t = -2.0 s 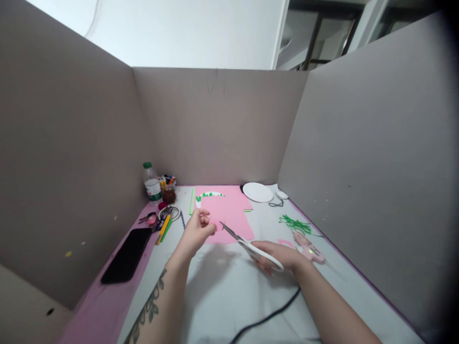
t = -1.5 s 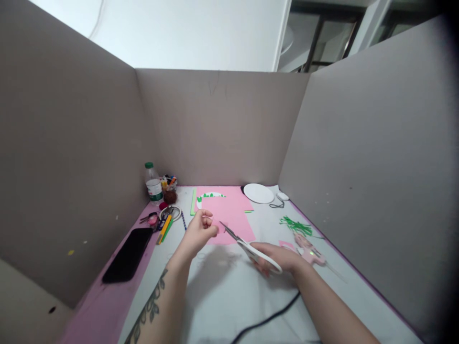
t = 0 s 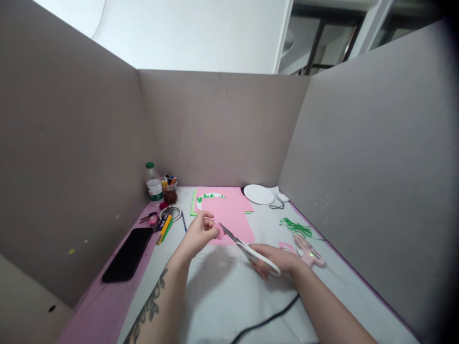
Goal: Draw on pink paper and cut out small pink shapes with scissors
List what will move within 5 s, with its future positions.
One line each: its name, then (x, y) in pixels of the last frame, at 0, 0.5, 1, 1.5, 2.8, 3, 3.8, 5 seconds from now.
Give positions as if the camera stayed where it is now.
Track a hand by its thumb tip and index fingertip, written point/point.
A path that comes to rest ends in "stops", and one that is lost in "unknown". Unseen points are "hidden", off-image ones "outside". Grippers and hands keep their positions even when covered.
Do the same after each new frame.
white-handled scissors: (248, 248) (248, 249) (248, 249) (248, 234) (243, 259) stops
small round pink paper cutouts: (219, 230) (217, 231) (217, 231) (218, 225) (232, 224) (235, 228) (239, 232) (230, 227)
hollow pink paper offcut: (219, 236) (218, 237) (218, 238) (218, 257) stops
left hand: (217, 232)/(214, 219) (216, 233)/(214, 221) (216, 233)/(214, 221) (218, 224)/(215, 212) (236, 227)/(231, 230) (234, 226)/(233, 230) (237, 232)/(234, 237) (225, 228)/(225, 232)
right hand: (261, 272)/(255, 262) (264, 271)/(258, 264) (265, 272)/(259, 265) (250, 250)/(252, 246) (236, 222)/(239, 226) (239, 225)/(240, 229) (242, 225)/(245, 232) (238, 229)/(238, 230)

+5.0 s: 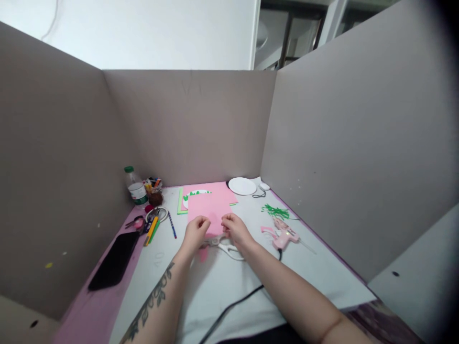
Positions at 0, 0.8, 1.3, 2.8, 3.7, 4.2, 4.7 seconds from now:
white-handled scissors: (224, 247) (216, 239) (221, 242) stops
small round pink paper cutouts: (214, 221) (198, 214) (199, 214) (216, 222) stops
left hand: (209, 222)/(209, 225) (195, 218)/(196, 221) (196, 218)/(197, 222) (210, 224)/(211, 226) (205, 226)/(203, 222) (213, 221)/(212, 225) (210, 224)/(212, 224)
right hand: (222, 221)/(222, 222) (210, 261)/(203, 258) (210, 263)/(208, 263) (220, 223)/(219, 219) (221, 221)/(220, 216) (221, 218)/(221, 213) (219, 222)/(215, 219)

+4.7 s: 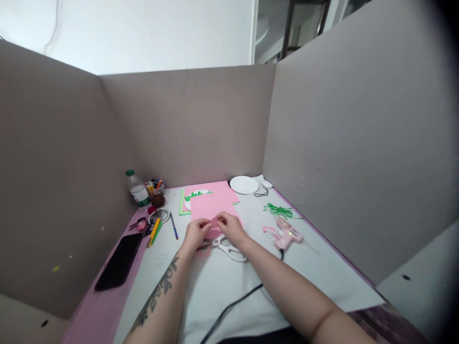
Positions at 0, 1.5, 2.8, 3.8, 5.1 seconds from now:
small round pink paper cutouts: (214, 222) (176, 225) hidden (169, 233) (169, 233)
hollow pink paper offcut: (204, 253) (204, 253) (204, 253) (217, 233) (261, 218)
left hand: (211, 224)/(213, 224) (175, 227)/(175, 232) (185, 240)/(183, 245) (214, 238)/(214, 241) (202, 212)/(201, 211)
right hand: (220, 222)/(215, 219) (218, 229)/(215, 226) (236, 245)/(228, 238) (216, 238)/(213, 230) (233, 237)/(232, 230)

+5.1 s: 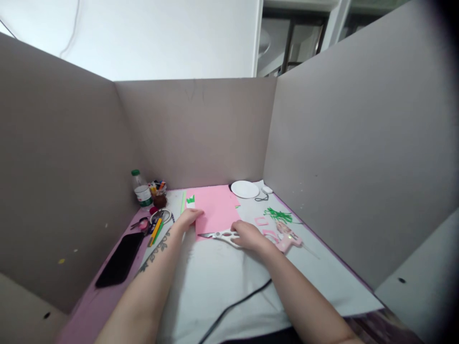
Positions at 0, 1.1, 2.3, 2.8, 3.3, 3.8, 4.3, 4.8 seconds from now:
large pink paper sheet: (216, 212) (207, 223) (213, 221) stops
left hand: (203, 214)/(203, 213) (194, 224)/(193, 214) (201, 236)/(201, 239) (197, 234)/(195, 239) (198, 232)/(194, 237) (197, 234)/(191, 230) stops
right hand: (234, 240)/(232, 232) (226, 237)/(218, 224) (233, 230)/(232, 231) (238, 224)/(235, 222) (238, 224)/(238, 218) stops

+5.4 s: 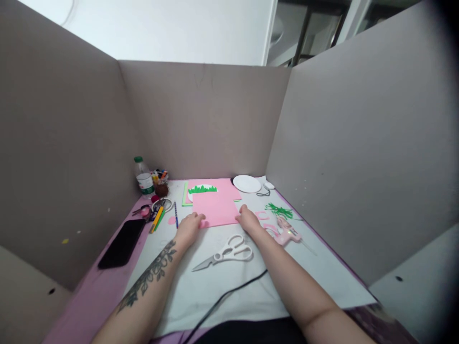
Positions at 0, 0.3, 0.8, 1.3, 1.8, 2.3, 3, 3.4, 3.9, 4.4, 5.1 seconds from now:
left hand: (200, 224)/(205, 222) (209, 229)/(216, 226) (204, 230)/(208, 230) (189, 233)/(191, 233) (198, 225)/(198, 210) (194, 224)/(194, 218) (199, 226)/(205, 222) (209, 232)/(217, 229) (203, 234)/(207, 235) (192, 236)/(193, 237) (185, 225)/(188, 223)
right hand: (238, 217)/(240, 213) (239, 215)/(236, 211) (228, 230)/(229, 230) (244, 222)/(244, 225) (244, 220)/(237, 206) (243, 220)/(240, 213) (242, 220)/(242, 215) (239, 219)/(236, 214) (232, 230)/(232, 232) (245, 227)/(243, 228) (232, 231)/(232, 231)

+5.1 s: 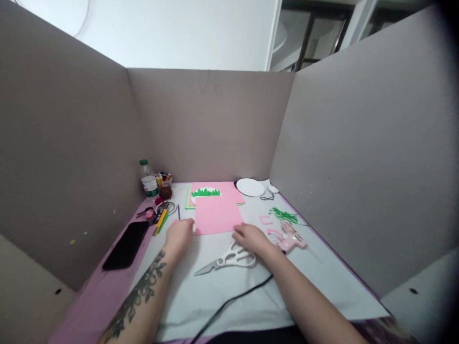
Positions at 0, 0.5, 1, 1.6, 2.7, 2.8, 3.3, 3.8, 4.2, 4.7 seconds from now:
large pink paper sheet: (218, 215) (215, 214) (215, 214) (210, 213) stops
yellow craft knife: (161, 222) (161, 218) (179, 203) (229, 215) (249, 227) stops
left hand: (188, 228)/(191, 226) (160, 226)/(155, 227) (182, 215)/(182, 214) (223, 234)/(225, 234) (218, 230)/(230, 224) (219, 230)/(231, 224) (231, 234)/(234, 225) (231, 233)/(235, 225) (224, 226)/(228, 224) (210, 222)/(211, 211)
right hand: (235, 234)/(235, 235) (240, 226)/(235, 217) (242, 223)/(237, 215) (226, 224)/(225, 224) (259, 230)/(251, 229) (259, 230)/(251, 230) (253, 229)/(245, 229) stops

